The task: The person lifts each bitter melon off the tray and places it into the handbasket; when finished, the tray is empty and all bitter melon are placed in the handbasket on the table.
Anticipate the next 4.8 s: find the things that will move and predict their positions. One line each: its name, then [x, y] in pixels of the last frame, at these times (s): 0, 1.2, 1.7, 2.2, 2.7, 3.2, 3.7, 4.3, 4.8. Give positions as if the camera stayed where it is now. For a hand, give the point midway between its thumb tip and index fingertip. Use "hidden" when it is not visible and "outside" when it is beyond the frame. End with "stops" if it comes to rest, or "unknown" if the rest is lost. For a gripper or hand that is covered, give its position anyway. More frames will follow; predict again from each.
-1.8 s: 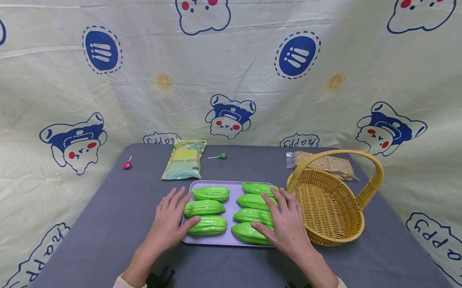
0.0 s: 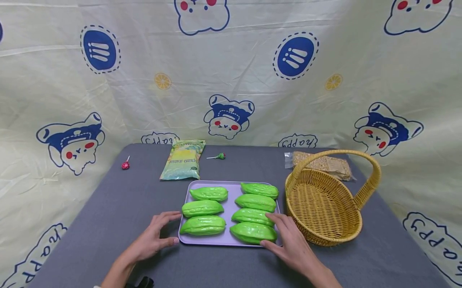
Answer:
green bitter melon: [253, 233] [252, 233] [253, 233] [252, 234] [259, 227] [279, 217] [302, 210] [319, 199] [322, 190]
right hand: [271, 227] [267, 233] [267, 232] [268, 231] [276, 226] [296, 217] [317, 210] [335, 199] [338, 188]

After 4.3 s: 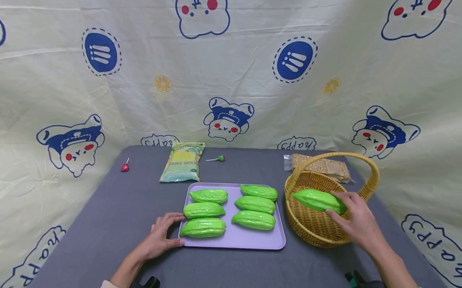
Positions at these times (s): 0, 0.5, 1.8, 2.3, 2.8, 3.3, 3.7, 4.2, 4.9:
green bitter melon: [319, 201] [322, 192] [316, 186] [314, 190] stops
right hand: [335, 200] [337, 190] [327, 184] [326, 186] [324, 187] [323, 188] [320, 189] [321, 187] [322, 183]

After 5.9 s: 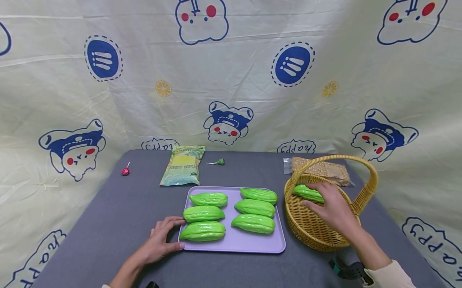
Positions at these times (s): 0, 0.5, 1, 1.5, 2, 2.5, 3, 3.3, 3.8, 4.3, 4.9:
green bitter melon: [253, 223] [253, 223] [253, 223] [253, 224] [253, 223] [253, 224] [252, 225] [252, 225] [255, 223] [270, 212] [297, 201]
right hand: [311, 193] [292, 211] [271, 226] [266, 224] [264, 223] [264, 223] [264, 225] [264, 225] [267, 223] [282, 213] [312, 202]

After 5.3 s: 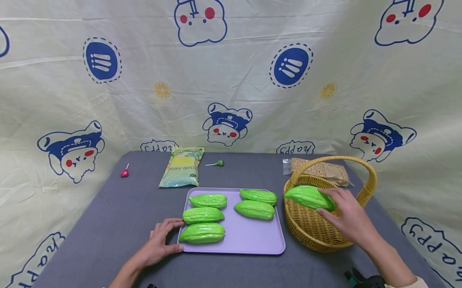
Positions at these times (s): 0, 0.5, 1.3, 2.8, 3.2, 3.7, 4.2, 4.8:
green bitter melon: [310, 198] [316, 196] [314, 194] [317, 206] stops

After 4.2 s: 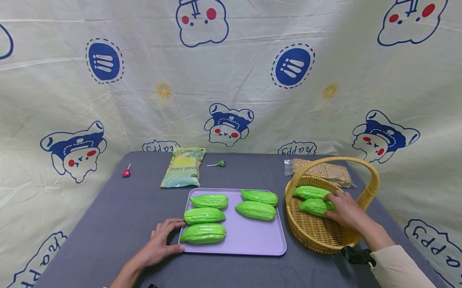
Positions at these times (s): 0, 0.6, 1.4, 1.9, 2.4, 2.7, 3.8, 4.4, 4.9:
green bitter melon: [256, 210] [256, 210] [256, 210] [256, 210] [256, 210] [256, 210] [255, 209] [252, 214] [251, 219]
right hand: [329, 206] [327, 200] [314, 201] [297, 206] [276, 210] [269, 209] [262, 208] [260, 213] [259, 218]

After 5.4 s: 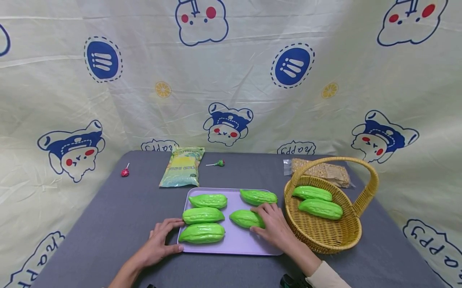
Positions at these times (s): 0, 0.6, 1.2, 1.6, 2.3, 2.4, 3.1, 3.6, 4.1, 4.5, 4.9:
green bitter melon: [250, 219] [257, 211] [275, 208] [292, 211] [311, 212] [313, 212] [319, 218] stops
right hand: [259, 217] [267, 210] [287, 207] [302, 210] [322, 212] [324, 212] [328, 217] stops

